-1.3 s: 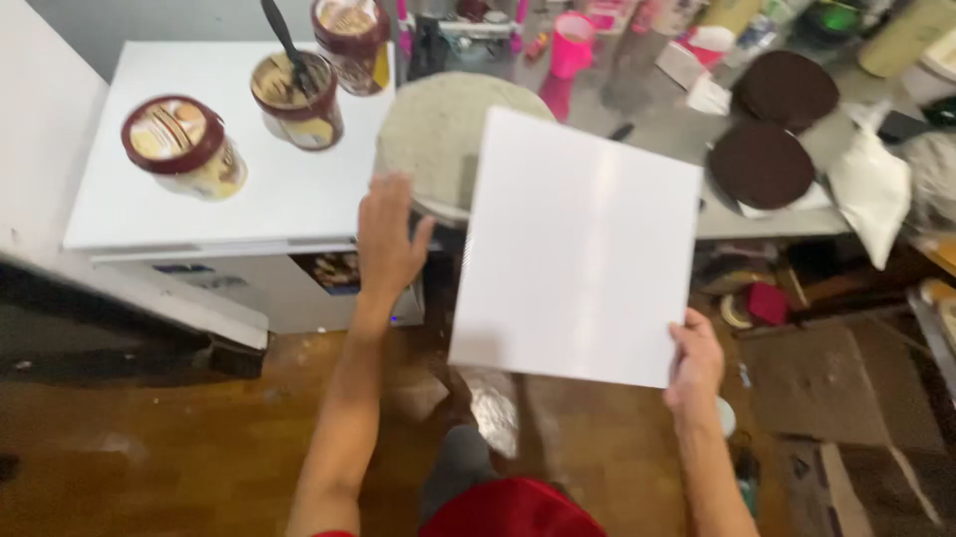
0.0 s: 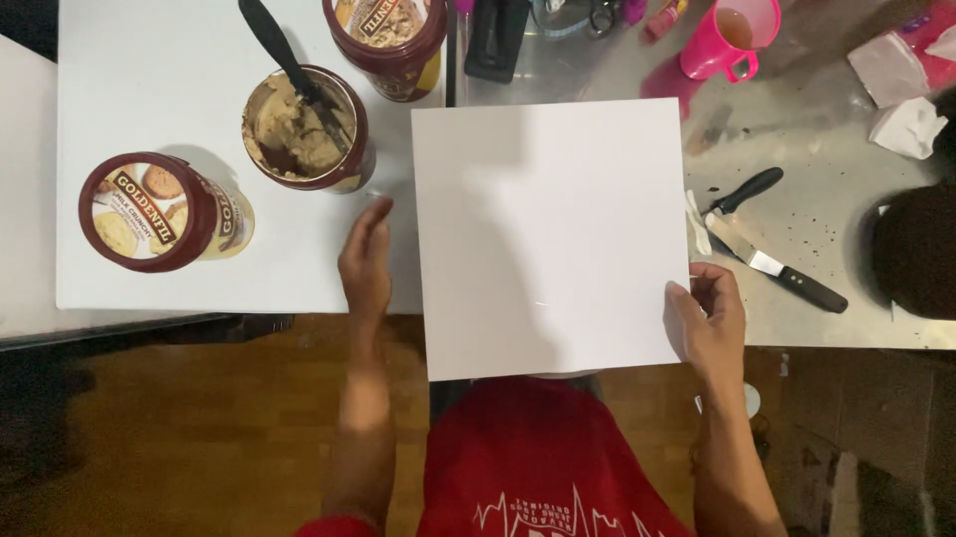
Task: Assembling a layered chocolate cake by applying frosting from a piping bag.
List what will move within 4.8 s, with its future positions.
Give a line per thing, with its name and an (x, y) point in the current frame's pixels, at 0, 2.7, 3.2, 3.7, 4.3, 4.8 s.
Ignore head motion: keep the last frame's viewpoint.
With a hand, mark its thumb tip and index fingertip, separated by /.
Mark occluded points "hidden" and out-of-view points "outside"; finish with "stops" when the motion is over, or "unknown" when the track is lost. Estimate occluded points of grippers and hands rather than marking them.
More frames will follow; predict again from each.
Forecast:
white square cake board: (553, 239) hidden (491, 184) (576, 161) stops
right hand: (674, 288)/(686, 273) (941, 97)/outside (945, 88)/outside outside/(924, 175) (879, 382)/(870, 375) outside

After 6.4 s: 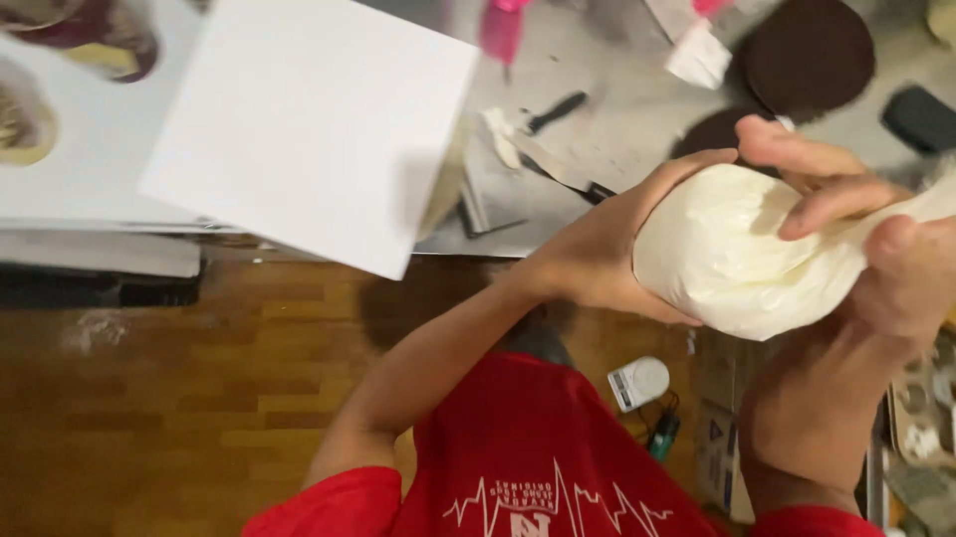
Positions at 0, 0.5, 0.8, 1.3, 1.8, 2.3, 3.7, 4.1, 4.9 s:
white square cake board: (317, 122) (272, 126) (285, 142) (383, 207) stops
piping bag of white frosting: (754, 251) (725, 144) (713, 102) (699, 51) outside (543, 13) (513, 50) (472, 66) (561, 74)
left hand: (696, 336)/(725, 156) (385, 230)/(358, 129) (417, 235)/(360, 174) (472, 216)/(386, 72) (515, 136)/outside (512, 129)/outside (520, 131)/outside (474, 146)/(432, 6) (561, 136)/(553, 21)

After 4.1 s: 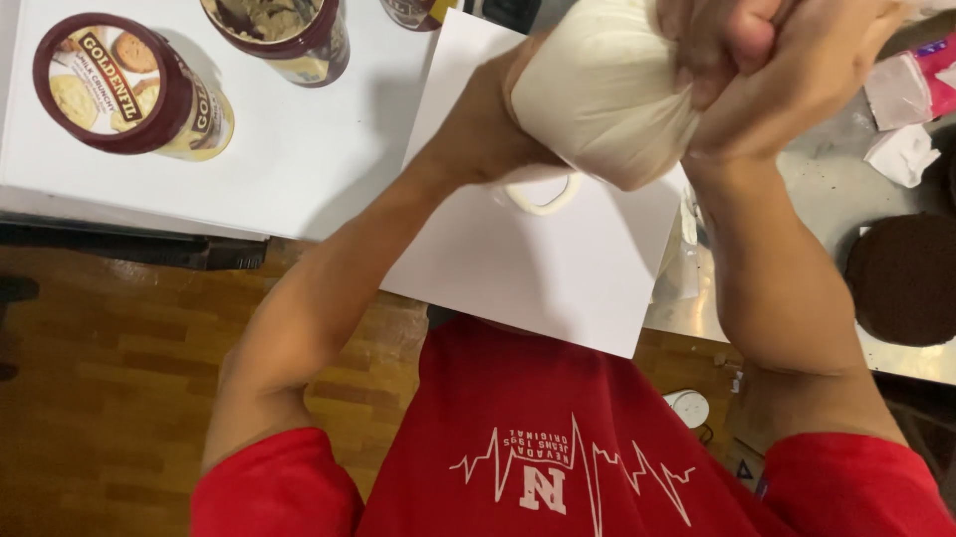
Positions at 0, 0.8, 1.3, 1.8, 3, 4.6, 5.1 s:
piping bag of white frosting: (605, 92) (710, 116) (602, 87) (531, 140) (721, 94) (790, 106) outside
left hand: (591, 165)/(589, 32) (674, 173)/(697, 67) (607, 125)/(604, 27) (553, 203)/(538, 118) (671, 146)/(695, 29) (708, 144)/(727, 38) (792, 189)/(873, 36)
right hand: (848, 3)/(777, 43) outside/(858, 144) outside/(741, 85) outside/(711, 101) outside/(884, 134) outside/(895, 153) unknown

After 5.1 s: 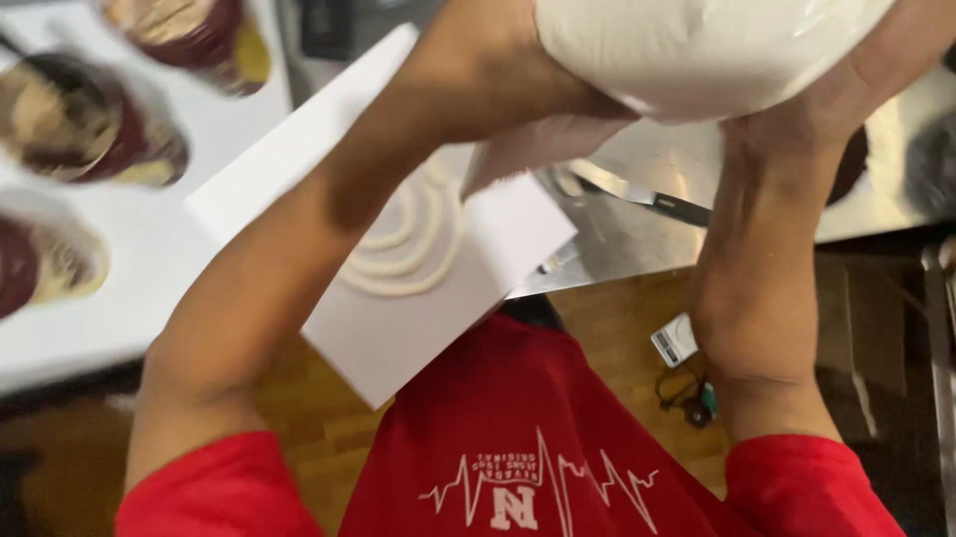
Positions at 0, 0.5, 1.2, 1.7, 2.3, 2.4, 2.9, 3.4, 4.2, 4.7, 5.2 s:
piping bag of white frosting: (687, 52) outside (910, 255) (937, 237) stops
round chocolate cake layer: (890, 68) (890, 68) (890, 68) (890, 68) (927, 34) (933, 24) outside outside outside (844, 68) (856, 46)
left hand: (624, 147)/outside (571, 270)/(614, 113) (590, 448)/(579, 358) (699, 326)/(704, 294) (620, 299)/(624, 273) (628, 295)/(631, 270) (647, 295)/(653, 271) (808, 118)/(806, 133) (792, 82)/(806, 36) (801, 119)/(796, 52) (800, 136)/(789, 36)

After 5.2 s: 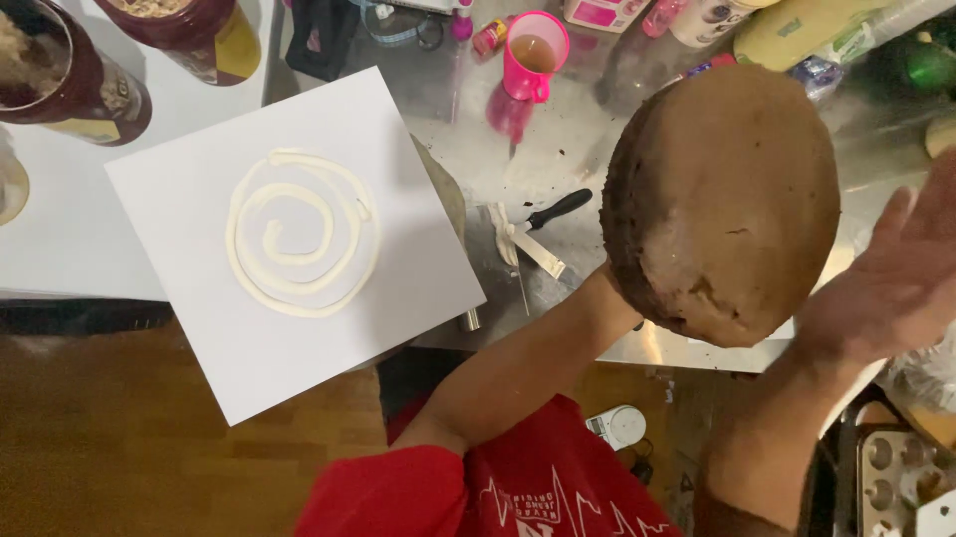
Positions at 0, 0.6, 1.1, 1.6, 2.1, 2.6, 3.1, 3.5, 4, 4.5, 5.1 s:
round chocolate cake layer: (721, 203) (649, 257) (245, 333) (9, 392) (84, 358) (152, 323) (216, 301) (184, 323) (231, 347) (231, 347) (271, 355)
left hand: (708, 251)/(707, 166) (674, 181)/(650, 93) (352, 403)/(172, 131) (200, 461)/outside (210, 426)/(49, 305) (230, 404)/(90, 284) (89, 409)/(41, 277) (178, 373)/(117, 283) outside/(75, 299) (62, 389)/(143, 336) outside/(75, 331)
right hand: outside (706, 243)/(673, 166) (565, 247)/(514, 167) (368, 265)/(335, 198) (282, 285)/(287, 215) (286, 268)/(292, 211) (311, 266)/(319, 199) (285, 303)/(263, 231) (389, 272)/(399, 219) (494, 279)/(459, 247) (330, 338)/(319, 282)

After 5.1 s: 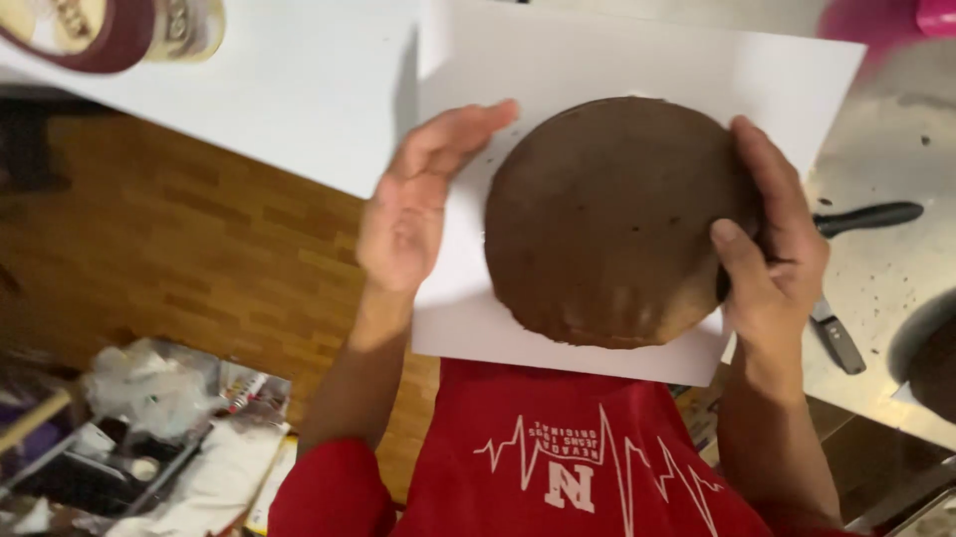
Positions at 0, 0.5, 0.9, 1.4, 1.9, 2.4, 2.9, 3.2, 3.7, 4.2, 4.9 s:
round chocolate cake layer: (621, 221) (617, 215) (617, 218) (620, 259) (614, 261) (604, 254) (576, 276) (585, 262) (601, 252) (607, 262) (613, 258)
left hand: (374, 174)/(461, 114) (454, 156)/(522, 110) (451, 160)/(505, 105) (371, 212)/(419, 116) (358, 202)/(428, 109) (356, 173)/(432, 79) (315, 196)/(402, 116) (493, 234)/(465, 152) (505, 221)/(493, 157) (504, 224)/(491, 156) (483, 212)/(486, 135)
right hand: (713, 230)/(737, 151) (726, 215)/(753, 134) (721, 220)/(749, 145) (784, 267)/(832, 195) (544, 332)/(545, 243) (530, 317)/(529, 217) (651, 336)/(668, 175) (692, 306)/(727, 176) (579, 293)/(661, 176) (528, 297)/(580, 188) (508, 319)/(557, 193)

